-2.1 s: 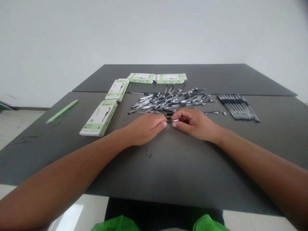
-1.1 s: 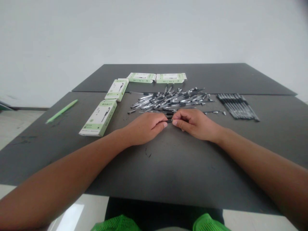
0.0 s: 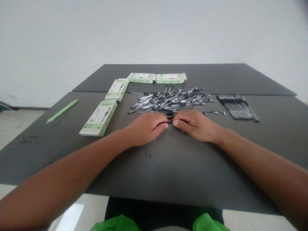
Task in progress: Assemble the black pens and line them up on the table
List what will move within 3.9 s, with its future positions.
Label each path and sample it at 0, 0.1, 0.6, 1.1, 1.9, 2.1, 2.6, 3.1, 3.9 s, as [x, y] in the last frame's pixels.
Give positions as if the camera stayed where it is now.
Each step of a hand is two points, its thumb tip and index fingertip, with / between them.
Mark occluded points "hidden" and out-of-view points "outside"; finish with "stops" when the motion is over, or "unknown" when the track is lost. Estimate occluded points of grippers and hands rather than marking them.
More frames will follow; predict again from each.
right hand: [173, 123]/[177, 128] [173, 123]/[178, 128] [172, 123]/[175, 127] [180, 110]/[177, 112] [189, 109]/[181, 108] [192, 107]/[185, 104] [182, 118]/[173, 120] [179, 121]/[173, 123] [178, 116]/[177, 114]

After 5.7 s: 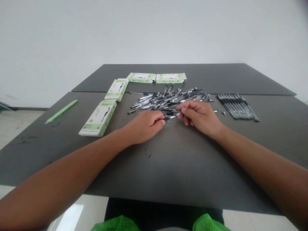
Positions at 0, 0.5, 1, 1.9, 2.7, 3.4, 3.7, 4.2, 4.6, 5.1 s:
clear pen cap: [179, 113] [179, 113] [176, 114] [175, 117] stops
right hand: [179, 109]/[177, 110] [179, 109]/[176, 110] [178, 111]/[175, 111] [174, 121]/[173, 115] [174, 120]/[172, 116] [174, 117]/[176, 124] [174, 122]/[172, 116] [174, 121]/[172, 119] [174, 120]/[174, 123] [174, 121]/[169, 115]

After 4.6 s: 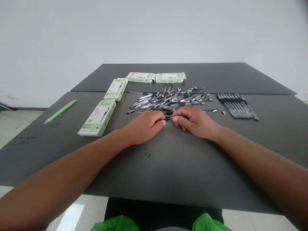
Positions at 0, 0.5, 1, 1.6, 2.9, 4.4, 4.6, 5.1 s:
right hand: [173, 119]/[173, 123] [173, 121]/[168, 114] [174, 120]/[171, 117] [172, 119]/[173, 123] [172, 121]/[173, 123] [172, 121]/[171, 122] [172, 124]/[170, 115] [173, 122]/[171, 120]

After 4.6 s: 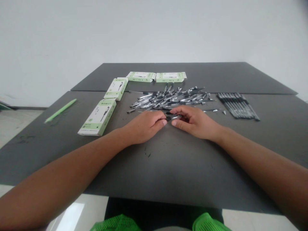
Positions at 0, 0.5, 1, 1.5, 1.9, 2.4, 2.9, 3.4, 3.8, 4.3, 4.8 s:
right hand: [173, 124]/[170, 115] [174, 122]/[172, 119] [172, 121]/[173, 123] [172, 122]/[171, 121] [174, 122]/[174, 119] [173, 121]/[173, 121] [172, 122]/[172, 121] [175, 122]/[175, 119] [175, 123]/[175, 120] [173, 122]/[174, 120] [174, 123]/[172, 117]

